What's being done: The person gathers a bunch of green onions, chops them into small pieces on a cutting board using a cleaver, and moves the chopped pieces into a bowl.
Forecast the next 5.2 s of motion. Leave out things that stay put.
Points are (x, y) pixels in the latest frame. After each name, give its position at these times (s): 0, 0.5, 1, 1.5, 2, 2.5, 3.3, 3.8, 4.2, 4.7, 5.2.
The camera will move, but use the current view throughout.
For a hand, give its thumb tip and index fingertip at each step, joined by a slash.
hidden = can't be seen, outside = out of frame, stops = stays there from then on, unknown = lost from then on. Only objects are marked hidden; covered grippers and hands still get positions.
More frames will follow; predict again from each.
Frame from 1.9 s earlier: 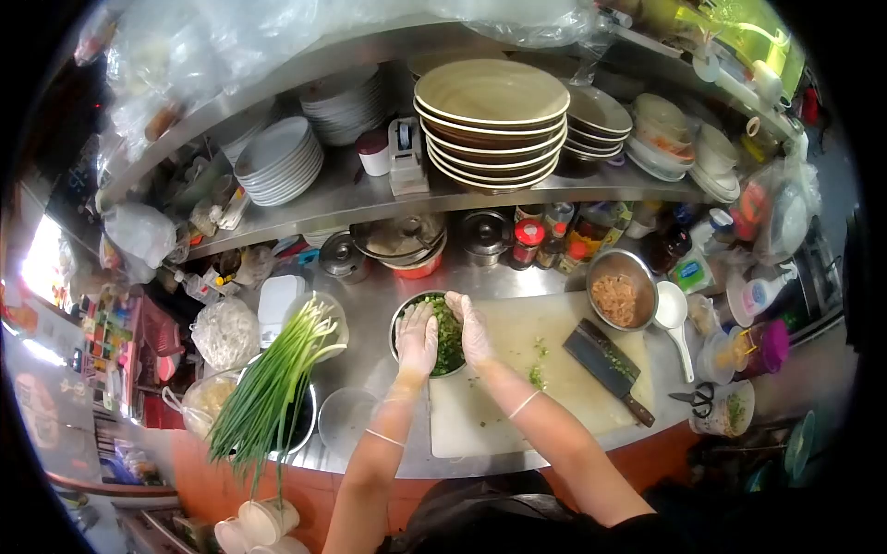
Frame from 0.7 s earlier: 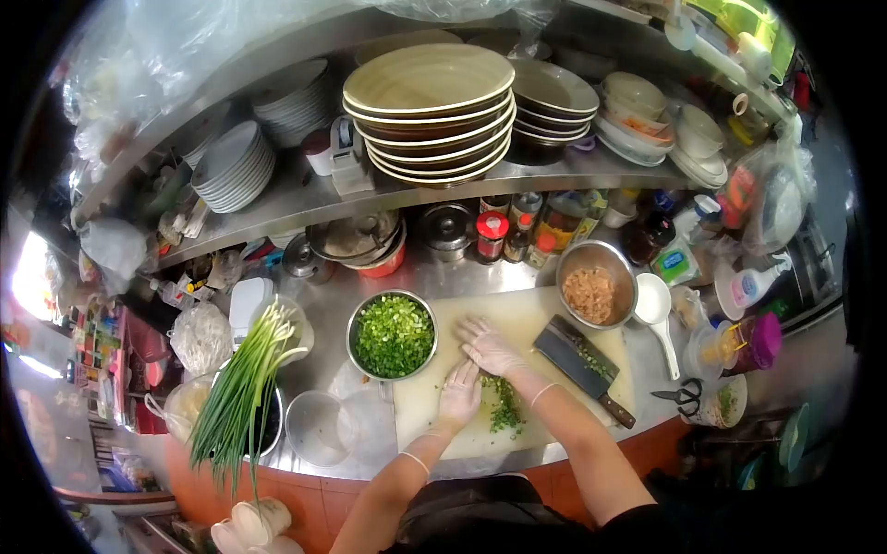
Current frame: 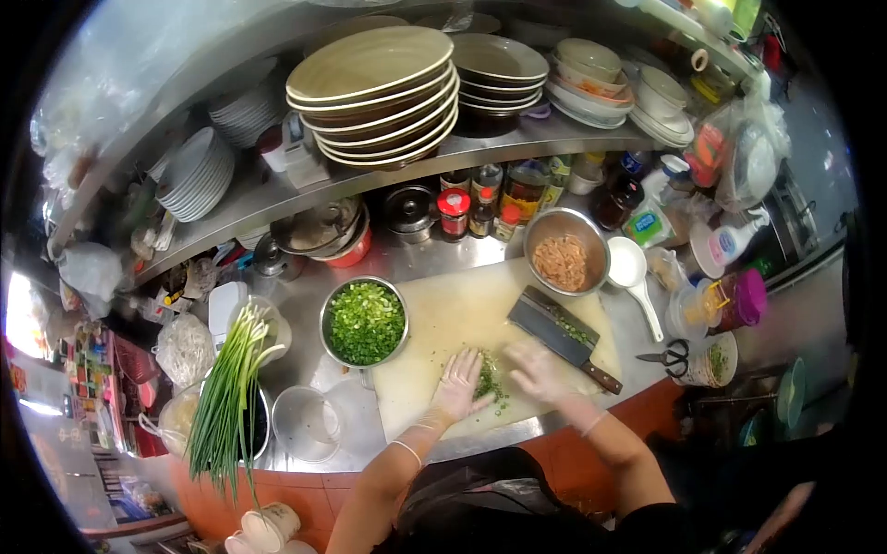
cleaver with wooden handle: (559, 332) (552, 336) (559, 368) (519, 378) (524, 378) (453, 356) (484, 356) (528, 381) (556, 368) (540, 355) (563, 355)
left hand: (492, 393)/(477, 356) (493, 407)/(472, 365) (504, 383)/(480, 338) (503, 375)/(488, 339) (503, 380)/(471, 344) (446, 337)/(432, 310) (461, 353)/(441, 308) (496, 348)/(492, 319) (453, 352)/(443, 331) (444, 282)/(428, 261) (441, 244)/(441, 241)
right hand: (514, 378)/(509, 349) (581, 386)/(583, 356) (580, 424)/(584, 402) (525, 435)/(536, 414) (528, 424)/(529, 413) (464, 410)/(466, 386) (513, 404)/(515, 386) (565, 417)/(565, 411) (587, 417)/(589, 398) (571, 405)/(571, 386) (588, 405)/(592, 387)

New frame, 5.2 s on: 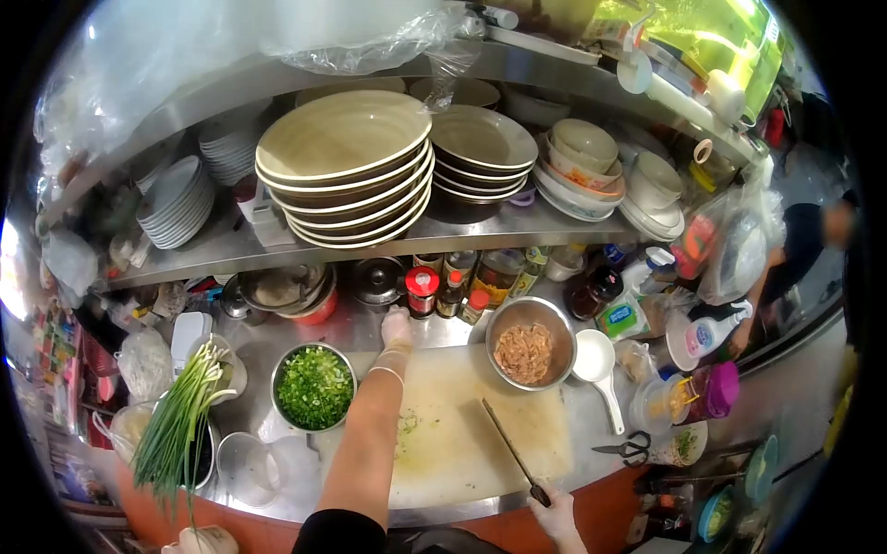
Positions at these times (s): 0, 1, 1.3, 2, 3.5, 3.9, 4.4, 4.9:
cleaver with wooden handle: (511, 447) (502, 414) (502, 414) (502, 414) (519, 473) (549, 459) (505, 483) (447, 463)
metal bowl of chopped green onions: (313, 388) (314, 385) (305, 359) (313, 362) stops
left hand: (406, 318)/(406, 314) (306, 425)/(306, 420) (291, 398)/(293, 396) (323, 424)/(315, 414) (425, 457)/(419, 425) (411, 501)/(398, 457) (426, 478)/(427, 436) (408, 469)/(377, 432)
right hand: (531, 498)/(537, 481) (375, 384)/(366, 365) (367, 393)/(354, 379) (404, 434)/(398, 424) (516, 522)/(517, 514) (542, 494)/(538, 497) (505, 529)/(502, 527) (442, 509)/(441, 506)

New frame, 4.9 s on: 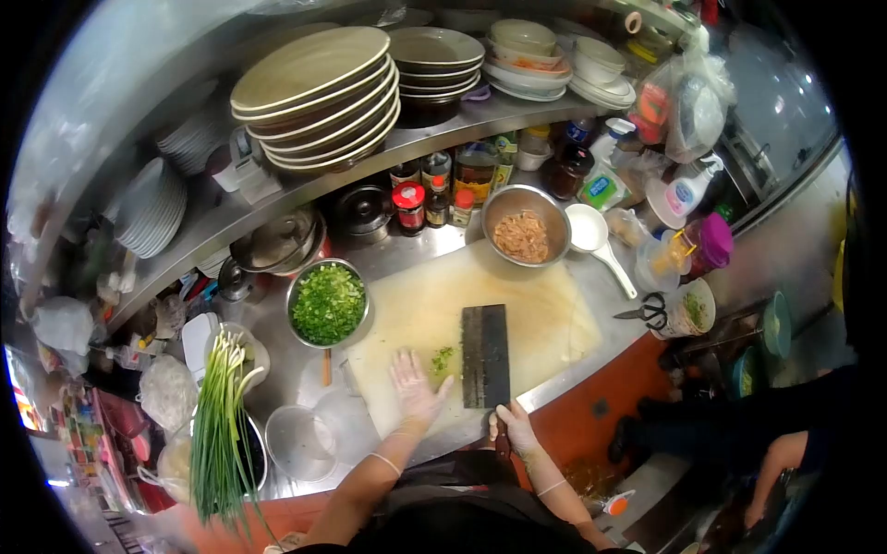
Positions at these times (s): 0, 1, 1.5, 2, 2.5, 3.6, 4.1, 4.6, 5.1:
cleaver with wooden handle: (486, 361) (412, 311) (476, 331) stops
bunch of green onions: (222, 420) (222, 420) (222, 420) (222, 420) (215, 436) (223, 424) (408, 413) (429, 389) (408, 384)
left hand: (452, 379)/(410, 352) (315, 288)/(307, 271) (271, 295)/(290, 269) (272, 316)/(284, 295) (244, 404)/(194, 366) (218, 402)/(194, 363) (441, 408)/(407, 357) (475, 368)/(459, 328) (449, 361)/(436, 324)
right hand: (498, 408)/(496, 407) (435, 367)/(440, 368) (439, 378)/(433, 358) (341, 317)/(335, 288) (355, 314)/(357, 307) (224, 407)/(211, 394) (466, 372)/(446, 369) (522, 323)/(516, 324) (644, 347)/(646, 342)

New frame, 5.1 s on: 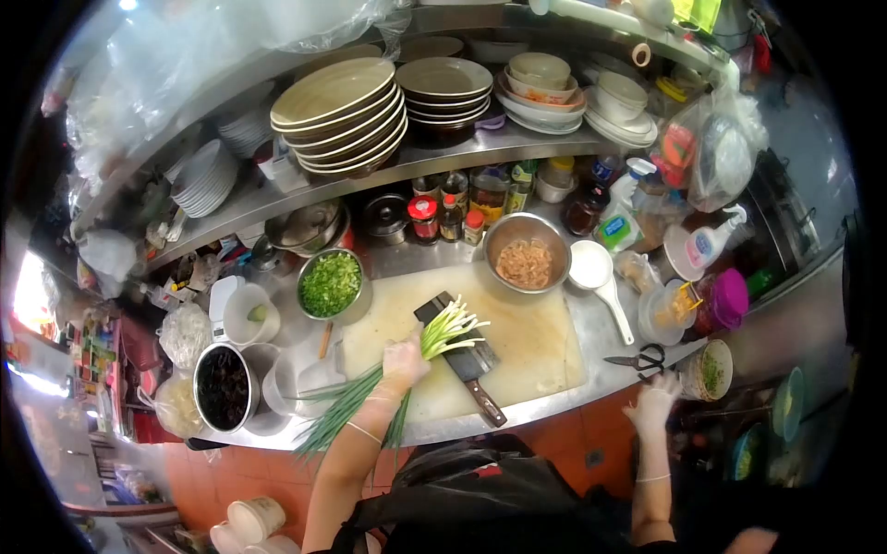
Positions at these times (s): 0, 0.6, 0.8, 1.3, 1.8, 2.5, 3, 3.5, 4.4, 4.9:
cleaver with wooden handle: (460, 353) (509, 336) (509, 330) (509, 330) (509, 330) (509, 330) (509, 330) (509, 330) (521, 350) (523, 354)
bunch of green onions: (388, 374) (374, 380) (375, 385) (376, 392) (391, 405) (384, 406) (386, 397) (355, 374) (375, 367) (374, 366)
clear plastic measuring jug: (299, 379) (299, 379) (299, 379) (277, 363) (306, 350) (222, 311) (223, 302) stops
left hand: (423, 359)/(419, 324) (429, 357)/(430, 326) (443, 366)/(437, 334) (276, 371)/(256, 362) (288, 370)/(287, 367) (214, 336)/(213, 334) (202, 314)/(204, 312) (397, 396)/(399, 342) (461, 368)/(459, 325) (465, 370)/(460, 326)
right hand: (617, 392)/(622, 388) (525, 395)/(523, 362) (482, 383)/(472, 341) (451, 374)/(437, 355) (466, 384)/(446, 366) (465, 386)/(446, 365) (463, 385)/(445, 363) (445, 380)/(436, 353) (548, 402)/(549, 369) (529, 410)/(536, 386)

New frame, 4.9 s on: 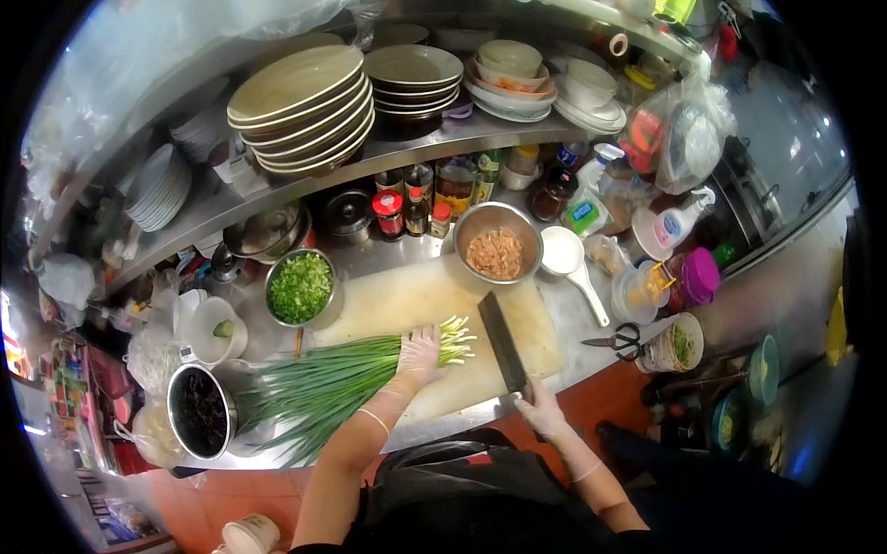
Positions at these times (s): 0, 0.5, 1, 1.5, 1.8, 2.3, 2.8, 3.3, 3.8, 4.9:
cleaver with wooden handle: (503, 346) (483, 332) (465, 329) (473, 334) (460, 320) (458, 335) (467, 317) (464, 323) (464, 330) (497, 314)
left hand: (446, 368)/(436, 323) (449, 369)/(439, 332) (453, 369)/(439, 332) (453, 368)/(436, 335) (454, 368)/(438, 335) (452, 367)/(433, 336) (443, 371)/(426, 331) (442, 369)/(426, 334) (442, 370)/(427, 335) (380, 328)/(369, 317)
right hand: (517, 402)/(521, 376) (502, 377)/(503, 365) (490, 375)/(494, 365) (505, 375)/(507, 365) (486, 367)/(490, 356) (489, 378)/(492, 370) (498, 357)/(497, 347) (499, 359)/(498, 347) (501, 365)/(497, 353) (527, 354)/(525, 340)

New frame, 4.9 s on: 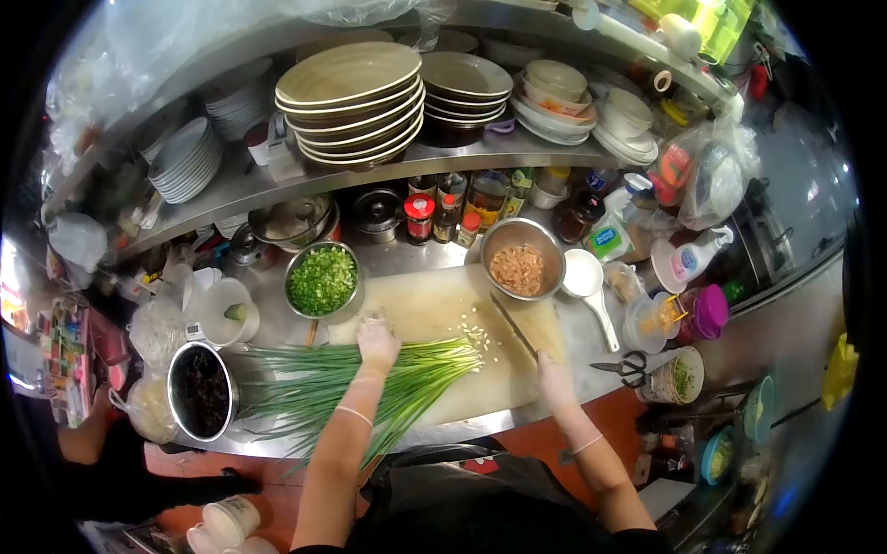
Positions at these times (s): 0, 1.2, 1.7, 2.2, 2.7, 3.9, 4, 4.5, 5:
cleaver with wooden handle: (514, 328) (480, 338) (483, 347) (470, 331) (459, 331) (458, 341) (455, 335) (451, 338) (457, 349)
bunch of green onions: (371, 378) (365, 378) (362, 376) (354, 379) (357, 379) (352, 379) stops
left hand: (398, 330)/(388, 317) (459, 383)/(449, 341) (455, 369)/(445, 335) (453, 370)/(444, 336) (455, 372)/(444, 337) (448, 376)/(435, 340) stops
right hand: (539, 371)/(539, 357) (513, 377)/(513, 367) (515, 387)/(517, 376) (497, 374)/(500, 361) (484, 377)/(488, 366) (487, 383)/(489, 369) (482, 380)/(485, 366) (484, 383)/(483, 366) (488, 389)/(489, 377)

